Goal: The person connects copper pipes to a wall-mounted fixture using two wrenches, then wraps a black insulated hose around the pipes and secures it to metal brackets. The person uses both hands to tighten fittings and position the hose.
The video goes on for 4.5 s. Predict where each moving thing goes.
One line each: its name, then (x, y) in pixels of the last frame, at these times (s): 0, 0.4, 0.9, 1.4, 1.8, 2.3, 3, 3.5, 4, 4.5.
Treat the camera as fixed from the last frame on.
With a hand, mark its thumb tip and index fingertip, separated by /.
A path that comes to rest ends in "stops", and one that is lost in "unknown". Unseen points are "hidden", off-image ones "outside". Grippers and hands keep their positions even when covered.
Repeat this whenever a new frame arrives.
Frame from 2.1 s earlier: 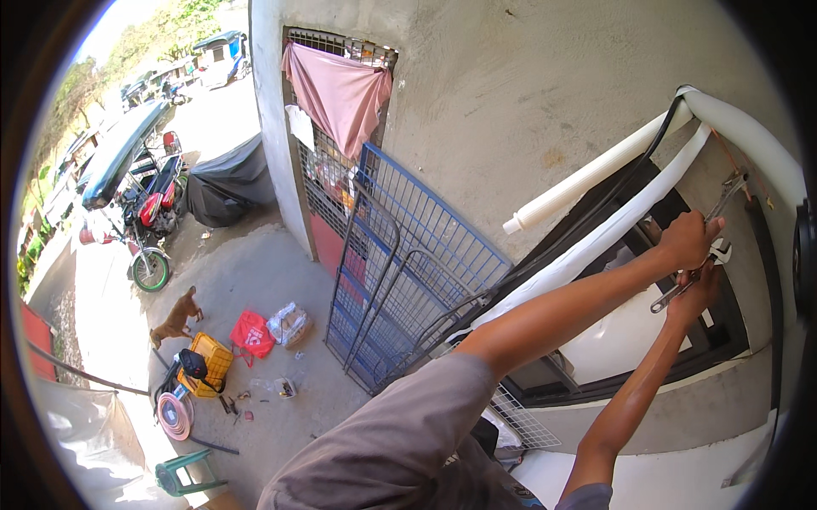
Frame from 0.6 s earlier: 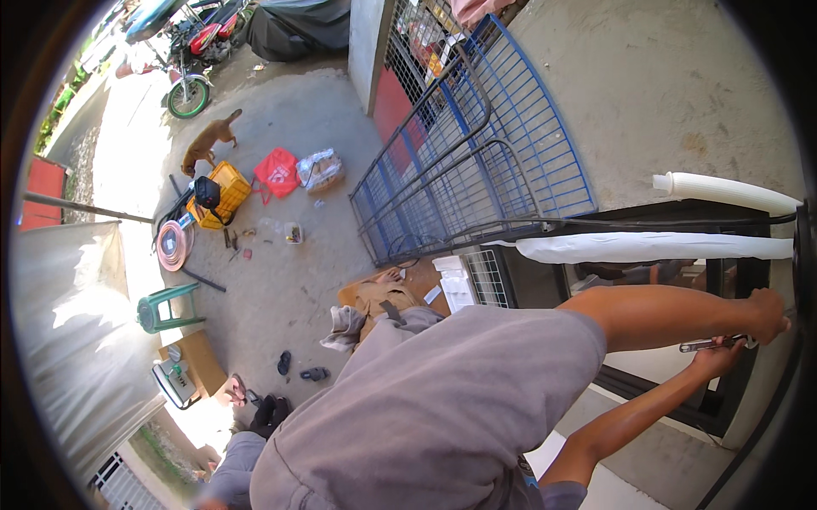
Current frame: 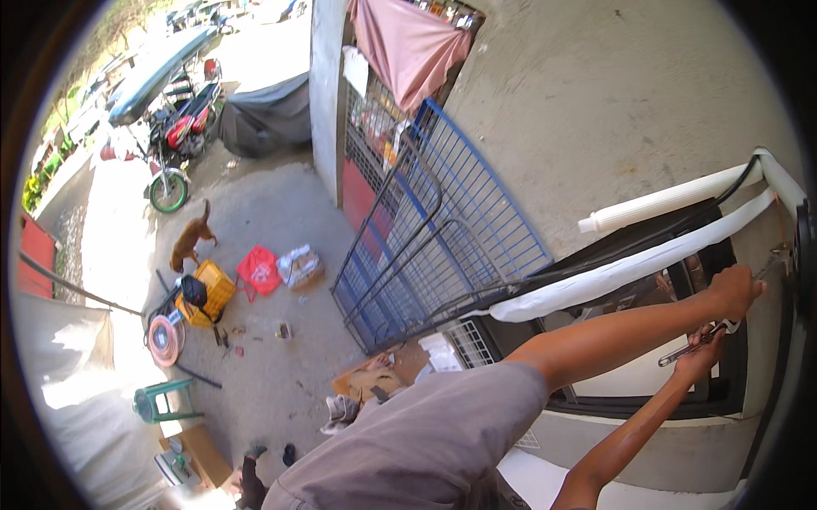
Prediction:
shiny adjustable wrench: (698, 343) (695, 352) (691, 331) (696, 334) (694, 333) (692, 335) (693, 332) (690, 332) (695, 324) (698, 343)
long gray wrench: (756, 277) (750, 270) (757, 277) (740, 282) (744, 279) (744, 279) (745, 281) (744, 281) (744, 272) (735, 240)
cream corrugated drain hose: (673, 198) (673, 198) (673, 198) (673, 150) (679, 128) (675, 127) (682, 136) (680, 133) (687, 174) (687, 174)
left hand: (759, 290)/(741, 294) (755, 278)/(728, 289) (758, 275)/(743, 268) (676, 169)/(698, 161) (675, 144)/(700, 152) (673, 144)/(699, 153) (677, 144)/(698, 155) (676, 147)/(697, 153) (692, 230)/(708, 198) (725, 257)/(727, 248)
right hand: (724, 330)/(716, 325) (714, 335)/(711, 328) (712, 301)/(710, 284) (716, 302)/(717, 279) (715, 303)/(716, 282) (713, 305)/(714, 283) (717, 308)/(718, 284) (716, 307)/(718, 283) (714, 299)/(709, 273) (720, 313)/(701, 321)

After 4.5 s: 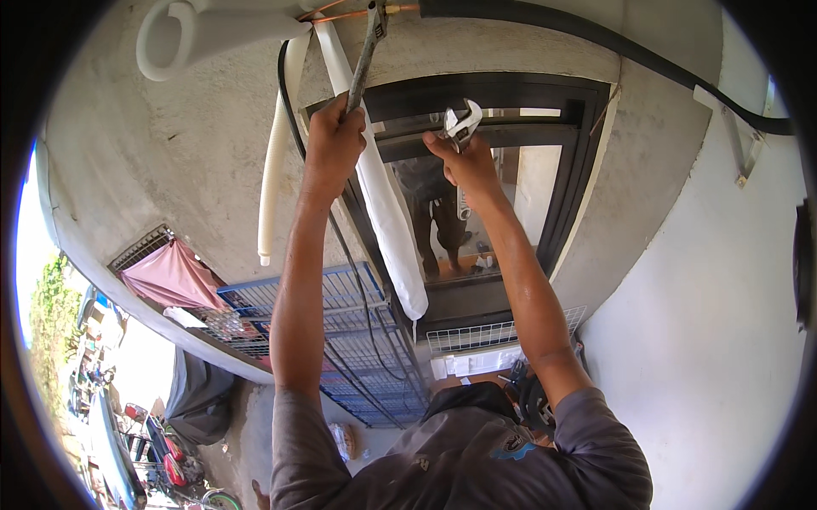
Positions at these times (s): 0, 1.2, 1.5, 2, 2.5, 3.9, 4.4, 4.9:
shiny adjustable wrench: (462, 156) (427, 67) (417, 63) (428, 70) (404, 78) (396, 68) (401, 71) (411, 67)
long gray wrench: (356, 89) (383, 80) (386, 79) (387, 80) (373, 77) (370, 79) (380, 86) (395, 67)
left hand: (364, 110)/(367, 99) (393, 84)/(403, 98) (388, 77)/(407, 87) (397, 74)/(414, 93) (382, 75)/(391, 107) (422, 106)/(379, 100) (422, 81)/(397, 97) (446, 87)/(399, 82)
right hand: (432, 122)/(441, 145) (408, 28)/(425, 14) (391, 34)/(403, 28) (410, 40)/(411, 49) (406, 46)/(385, 58) (408, 23)/(375, 47) (411, 20)/(376, 47) (418, 16)/(385, 40)

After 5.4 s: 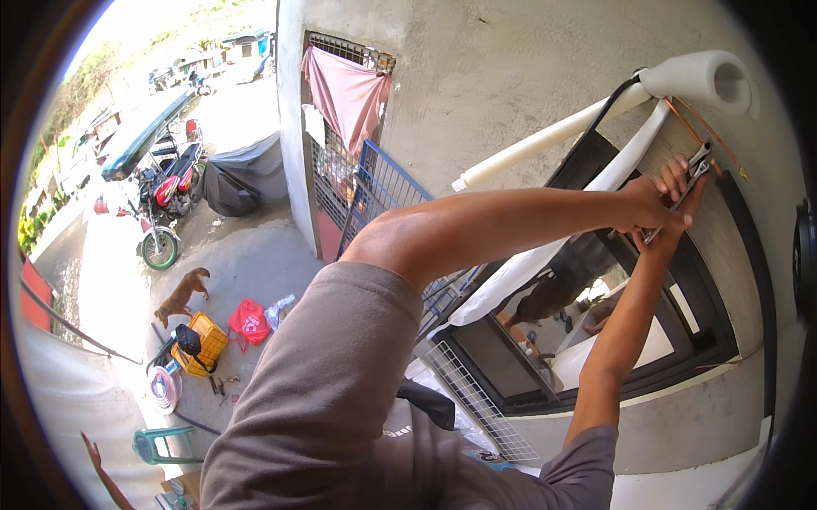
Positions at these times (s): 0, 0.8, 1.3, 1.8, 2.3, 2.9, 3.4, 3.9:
shiny adjustable wrench: (678, 200) (684, 197) (679, 200) (674, 197) (675, 196) (658, 178) (666, 186) (675, 200)
right hand: (711, 169)/(685, 163) (710, 170)/(687, 166) (710, 173)/(682, 165) (711, 170)/(676, 162) (715, 177)/(677, 165) (700, 160)/(663, 149) (708, 169)/(669, 153) (697, 167)/(672, 166)

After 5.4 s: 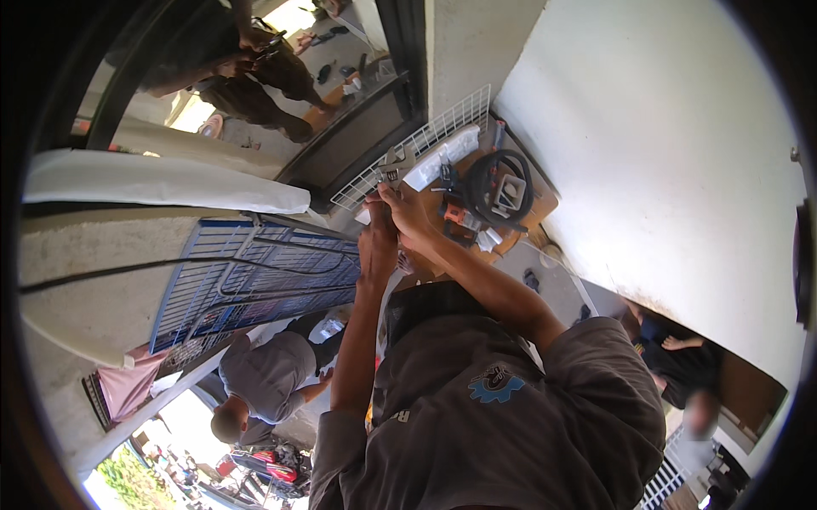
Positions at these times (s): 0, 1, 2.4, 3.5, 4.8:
shiny adjustable wrench: (398, 204) (420, 222) hidden hidden hidden
left hand: (393, 218)/(376, 197) (424, 231)/(418, 227) unknown
right hand: (380, 184)/(378, 189) (427, 230)/(430, 230) unknown

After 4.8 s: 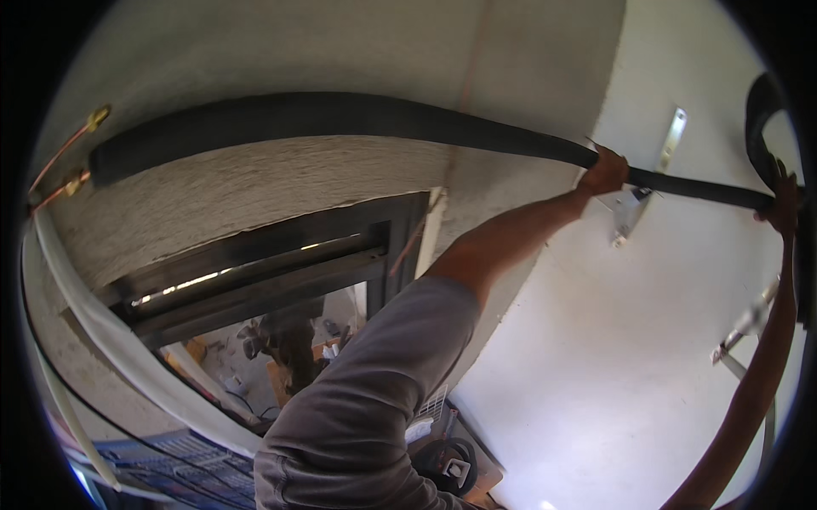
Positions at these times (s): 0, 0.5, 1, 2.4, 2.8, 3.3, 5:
black insulated copper pipe: (632, 176) (629, 165) (634, 164) (637, 167) (650, 174) (657, 182) (675, 198)
left hand: (616, 175)/(620, 156) (622, 175)/(608, 158) (615, 162)/(601, 147) (740, 210)/(729, 161) (756, 180)/(751, 173) (773, 160)/(765, 148) (742, 280)/(742, 238)

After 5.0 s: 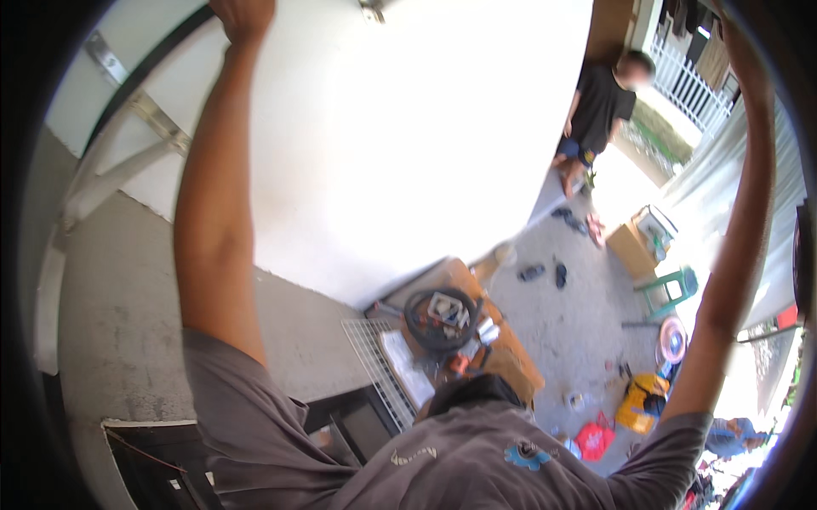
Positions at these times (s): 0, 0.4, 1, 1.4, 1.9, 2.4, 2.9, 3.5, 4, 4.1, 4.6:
black insulated copper pipe: (160, 54) (172, 33) (173, 28) (171, 27) (182, 19) (185, 21) (178, 35) (183, 32) (189, 22) (183, 36) (193, 18)

